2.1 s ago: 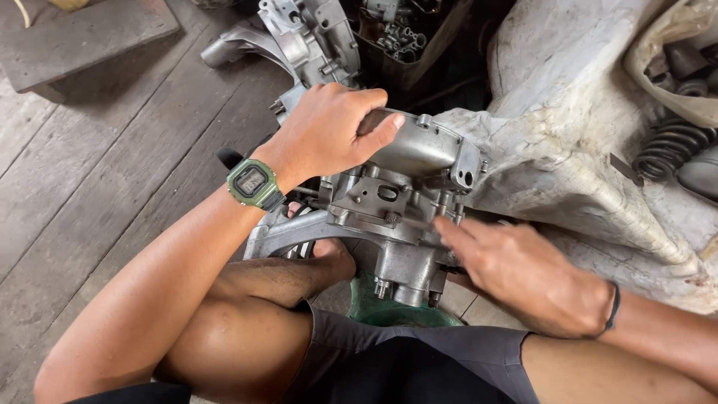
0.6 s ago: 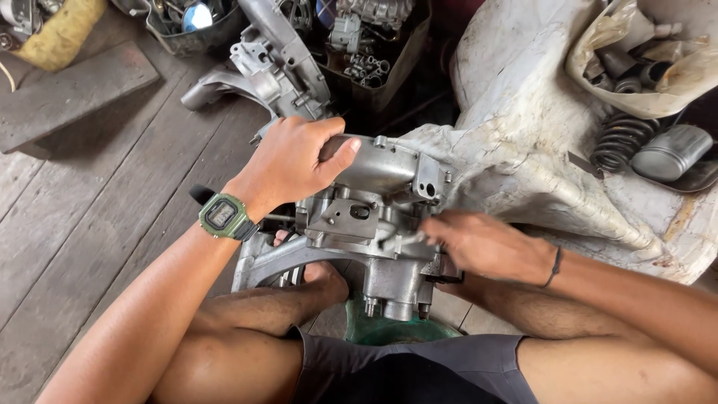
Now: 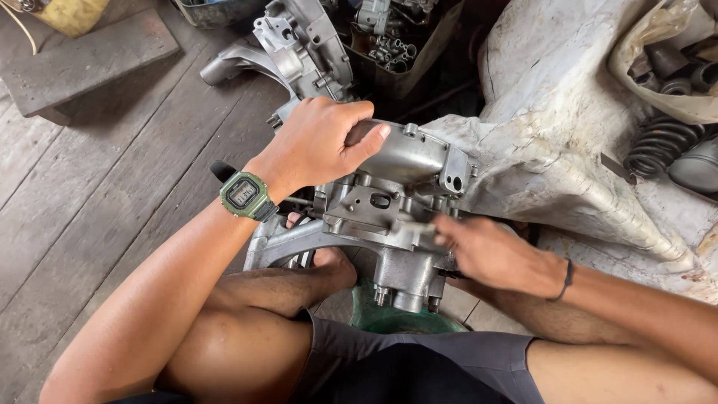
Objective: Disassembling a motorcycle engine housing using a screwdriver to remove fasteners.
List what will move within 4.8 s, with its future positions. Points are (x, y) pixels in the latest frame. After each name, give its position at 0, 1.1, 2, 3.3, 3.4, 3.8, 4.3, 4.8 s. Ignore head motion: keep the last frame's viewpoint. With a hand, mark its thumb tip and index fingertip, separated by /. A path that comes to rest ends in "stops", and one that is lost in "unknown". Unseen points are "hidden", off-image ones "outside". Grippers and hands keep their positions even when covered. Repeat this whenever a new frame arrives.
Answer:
slim blue-handled tool: (433, 231) (424, 263) (433, 249) (430, 227) (449, 242) (444, 254) (436, 246) (464, 245)
left hand: (387, 125)/(343, 143) (379, 133)/(349, 146) (383, 129)/(341, 145) (379, 129)/(341, 143) (380, 129)/(342, 143) (379, 130)/(343, 142) (377, 127)/(344, 140) (381, 130)/(358, 136)
right hand: (453, 239)/(435, 238) (415, 256)/(414, 278) (432, 259)/(442, 263) (440, 244)/(450, 260) (449, 250)/(456, 269) (442, 245)/(450, 267) (433, 239)/(441, 258) (447, 235)/(471, 262)

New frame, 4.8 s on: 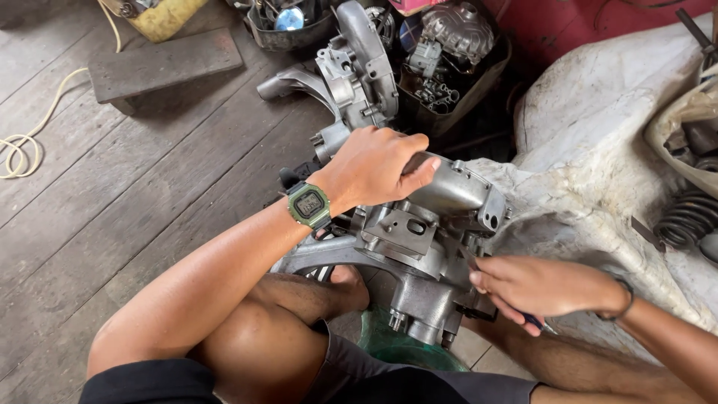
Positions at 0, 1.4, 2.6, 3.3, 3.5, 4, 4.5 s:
slim blue-handled tool: (489, 281) (479, 249) (477, 246) (478, 244) (466, 241) (479, 242) (475, 241)
right hand: (474, 268)/(494, 298) (482, 263)/(490, 281) (482, 259)/(484, 278) (486, 254)/(505, 278) (483, 248)/(502, 284) (490, 250)/(512, 284) (488, 253)/(509, 284)

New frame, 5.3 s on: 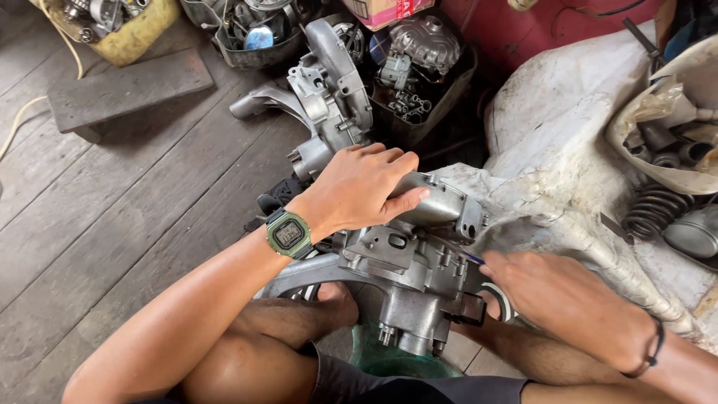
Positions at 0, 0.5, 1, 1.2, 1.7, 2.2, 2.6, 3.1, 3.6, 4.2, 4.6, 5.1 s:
slim blue-handled tool: (475, 259) (453, 253) (457, 250) (455, 252) (450, 249) (461, 253) (456, 254) (456, 253) (469, 252) (471, 251) (467, 251) (454, 251)
left hand: (425, 191)/(403, 169) (420, 188)/(400, 173) (426, 190)/(399, 174) (425, 188)/(397, 176) (419, 187)/(398, 174) (421, 188)/(395, 175) (420, 190)/(393, 181) (406, 176)/(401, 178) (399, 172)/(381, 185) (401, 172)/(386, 178) (400, 173)/(386, 178) (396, 170)/(377, 187)
right hand: (485, 286)/(505, 281) (467, 262)/(476, 283) (465, 271)/(488, 285) (463, 273)/(488, 288) (481, 275)/(482, 262) (473, 270)/(494, 266) (470, 263)/(490, 265) (469, 261)/(486, 265) (481, 266)/(499, 261) (479, 264)/(500, 266) (477, 265)/(500, 265) (487, 262)/(496, 263)

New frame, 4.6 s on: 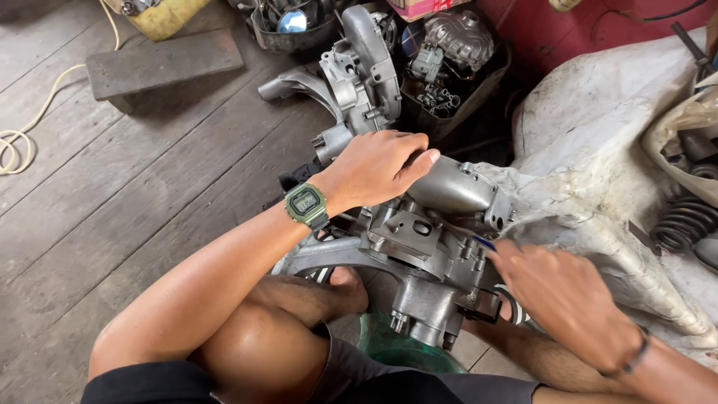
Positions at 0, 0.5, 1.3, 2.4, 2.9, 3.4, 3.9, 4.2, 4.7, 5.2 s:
slim blue-handled tool: (486, 242) (471, 241) (472, 237) (487, 245) (509, 245) (490, 232) (498, 229) (496, 232) (508, 228) (488, 227)
left hand: (431, 155)/(414, 161) (428, 153)/(404, 169) (427, 152)/(407, 164) (429, 151)/(403, 166) (436, 163)/(425, 153) (451, 187)/(451, 147) (449, 186)/(437, 157) (448, 185)/(435, 156) (446, 179)/(435, 158) (448, 177)/(432, 157)
right hand: (495, 256)/(518, 258) (504, 255)/(513, 256) (503, 252)/(509, 251) (509, 260)/(507, 241) (524, 263)/(535, 264) (514, 243)/(515, 226) (522, 245)/(515, 222) (522, 245)/(517, 225) (522, 235)/(539, 219) (506, 228)/(522, 230)

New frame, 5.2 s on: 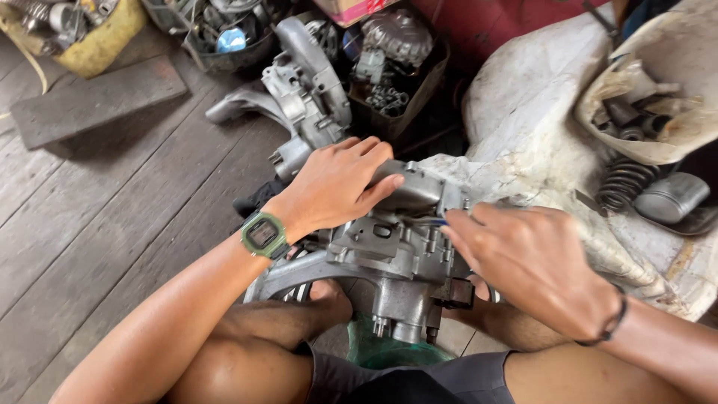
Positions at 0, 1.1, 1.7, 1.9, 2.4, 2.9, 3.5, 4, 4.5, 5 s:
slim blue-handled tool: (442, 222) (432, 221) (435, 218) (426, 217) (430, 215) (426, 215) (432, 217) (435, 215) (442, 216) (452, 214)
right hand: (458, 220)/(474, 220) (461, 220)/(464, 224) (465, 218)/(469, 223) (459, 215)/(465, 224) (457, 207)/(467, 215) (459, 211)/(452, 206) (453, 211)/(457, 205) (456, 212)/(457, 200) (467, 211)/(474, 209) (476, 212)/(482, 210)

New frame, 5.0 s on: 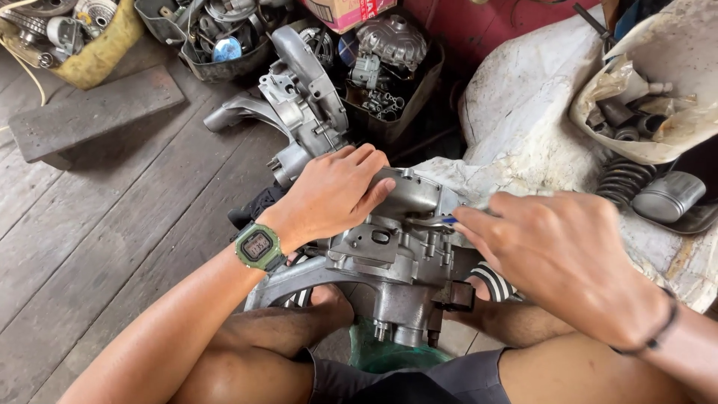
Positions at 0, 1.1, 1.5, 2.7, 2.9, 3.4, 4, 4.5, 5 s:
slim blue-handled tool: (450, 221) (445, 225) (444, 230) (411, 225) (417, 226) (433, 241) (444, 250) (418, 243) (437, 248)
right hand: (474, 218)/(480, 216) (469, 218)/(481, 220) (465, 221)/(484, 229) (434, 217)/(436, 212) (437, 221)/(435, 212) (452, 255)/(462, 247) (467, 290)/(472, 263) (444, 257)/(444, 263) (446, 255)/(466, 275)

